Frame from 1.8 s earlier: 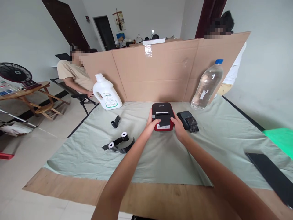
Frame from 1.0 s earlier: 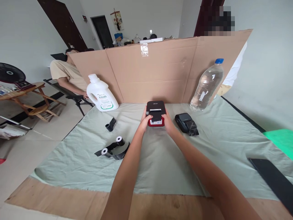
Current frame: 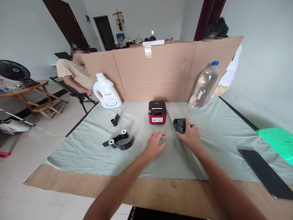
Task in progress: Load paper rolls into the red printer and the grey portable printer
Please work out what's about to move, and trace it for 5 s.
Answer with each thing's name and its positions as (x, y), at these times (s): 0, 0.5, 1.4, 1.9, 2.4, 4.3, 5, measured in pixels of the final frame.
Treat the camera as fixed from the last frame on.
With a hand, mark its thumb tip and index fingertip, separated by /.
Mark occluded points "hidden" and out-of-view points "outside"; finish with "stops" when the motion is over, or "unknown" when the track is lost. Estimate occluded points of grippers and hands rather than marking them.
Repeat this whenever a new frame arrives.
grey portable printer: (180, 125) (179, 139) (179, 139) (179, 139) (179, 137) (179, 140) (179, 140)
black paper roll with white core: (125, 134) (125, 134) (125, 134) (125, 134) (125, 134) (123, 133) (153, 134)
left hand: (164, 142)/(167, 134) (168, 149)/(173, 138) (166, 148)/(174, 138) (168, 144)/(171, 130) (172, 134)/(172, 126) (125, 135)/(123, 133) (151, 132)/(154, 134)
right hand: (178, 131)/(187, 120) (173, 144)/(186, 131) (173, 145)/(187, 130) (173, 145)/(188, 130) (172, 146)/(188, 130) (190, 134)/(196, 129) (180, 140)/(176, 135)

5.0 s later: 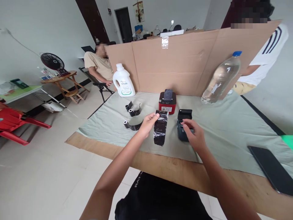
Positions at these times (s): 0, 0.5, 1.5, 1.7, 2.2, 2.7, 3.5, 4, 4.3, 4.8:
black paper roll with white core: (162, 116) (186, 119) (186, 124) (186, 124) (187, 125) (186, 125) hidden hidden hidden hidden
left hand: (160, 113)/(162, 117) (186, 126)/(181, 117) (190, 143)/(189, 134) (188, 139)/(190, 135) (189, 138)/(191, 138) (190, 141)/(192, 142) (189, 142)/(192, 141) (186, 139)/(190, 135) (185, 137)/(188, 131) (184, 137)/(185, 130)
right hand: (185, 124)/(183, 121) (188, 119)/(185, 118) (188, 124)/(184, 122) (188, 124)/(184, 123) (189, 123)/(187, 122) (188, 112)/(186, 111) (185, 128)/(185, 122) (184, 129)/(186, 120) (182, 129)/(187, 120) (180, 129)/(185, 122)

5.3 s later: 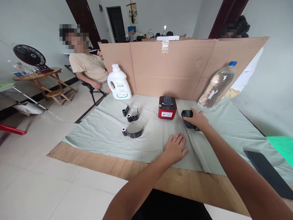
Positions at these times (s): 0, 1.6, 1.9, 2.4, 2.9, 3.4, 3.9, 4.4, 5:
red and black printer: (167, 108) (167, 108) (169, 112) (170, 130) (171, 129) (171, 130) (171, 128) (171, 129) (171, 126)
grey portable printer: (189, 119) (189, 111) stops
left hand: (188, 150)/(185, 139) (163, 112)/(159, 104) (164, 121)/(161, 110) (164, 141)/(161, 127) (163, 141)/(164, 132) (162, 140)/(163, 133) (161, 139)/(162, 129) stops
right hand: (183, 117)/(191, 111) (167, 114)/(175, 103) (168, 121)/(177, 107) (170, 144)/(183, 126) (171, 142)/(186, 125) (182, 132)/(184, 117) (180, 122)/(175, 120) (169, 123)/(167, 126) (170, 126)/(170, 126)

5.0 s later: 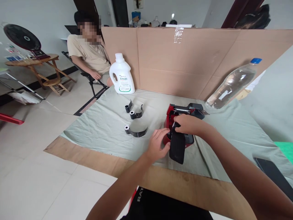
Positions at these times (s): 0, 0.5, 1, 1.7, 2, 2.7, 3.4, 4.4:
black paper roll with white core: (128, 130) (128, 130) (128, 130) (181, 113) (182, 128) (178, 125) (179, 129) hidden
black paper roll with white core: (176, 127) (138, 109) (133, 118) (136, 122) stops
left hand: (169, 142)/(171, 131) (169, 143)/(170, 131) (169, 143)/(170, 133) (168, 142)/(169, 130) (183, 148)/(192, 137) (178, 143)/(181, 141) (179, 146)/(182, 143) (176, 142)/(185, 143)
right hand: (178, 127)/(178, 127) (138, 112)/(135, 108) (131, 121)/(129, 119) (182, 112)/(180, 110) (186, 127)/(183, 123) (176, 125)/(174, 125) (188, 113)/(186, 114) (186, 125)/(183, 124)

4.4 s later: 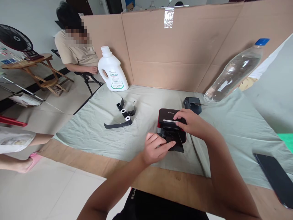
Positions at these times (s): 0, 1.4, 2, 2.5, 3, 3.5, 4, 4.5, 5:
red and black printer: (171, 126) (171, 128) (171, 128) (169, 105) (166, 99) stops
grey portable printer: (193, 105) (193, 105) (193, 105) (193, 105) (193, 105) (193, 106) (192, 106) (191, 118) (184, 137)
left hand: (166, 142)/(175, 143) (160, 126)/(160, 117) (161, 126)/(161, 119) (160, 107)/(162, 101) (158, 99)/(159, 93) (157, 99)/(160, 95) (175, 98)/(176, 97) (180, 123)/(183, 112) (170, 142)/(176, 131)
right hand: (177, 122)/(174, 122) (181, 126)/(179, 116) (183, 127)/(181, 118) (172, 118)/(180, 100) (168, 105)/(173, 92) (191, 113)/(199, 110) (186, 110)/(199, 106) (185, 125)/(197, 119) (177, 144)/(192, 134)

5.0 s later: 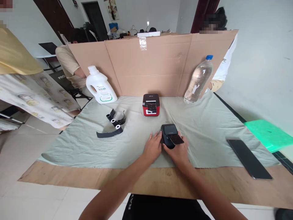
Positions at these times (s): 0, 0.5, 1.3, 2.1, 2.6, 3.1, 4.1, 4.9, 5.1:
black paper roll with white core: hidden hidden hidden (169, 130) (169, 128) (165, 123) (127, 122) stops
black paper roll with white core: (119, 129) (119, 129) (119, 129) (119, 129) (119, 129) (119, 129) (117, 129) (169, 125) (169, 128)
left hand: (159, 143)/(163, 132) (158, 141)/(163, 134) (157, 137)/(164, 132) (160, 124)/(162, 122) (168, 126)/(167, 128) (164, 126)/(161, 122) (121, 129)/(118, 128) (174, 154)/(170, 135) (174, 155)/(179, 146)

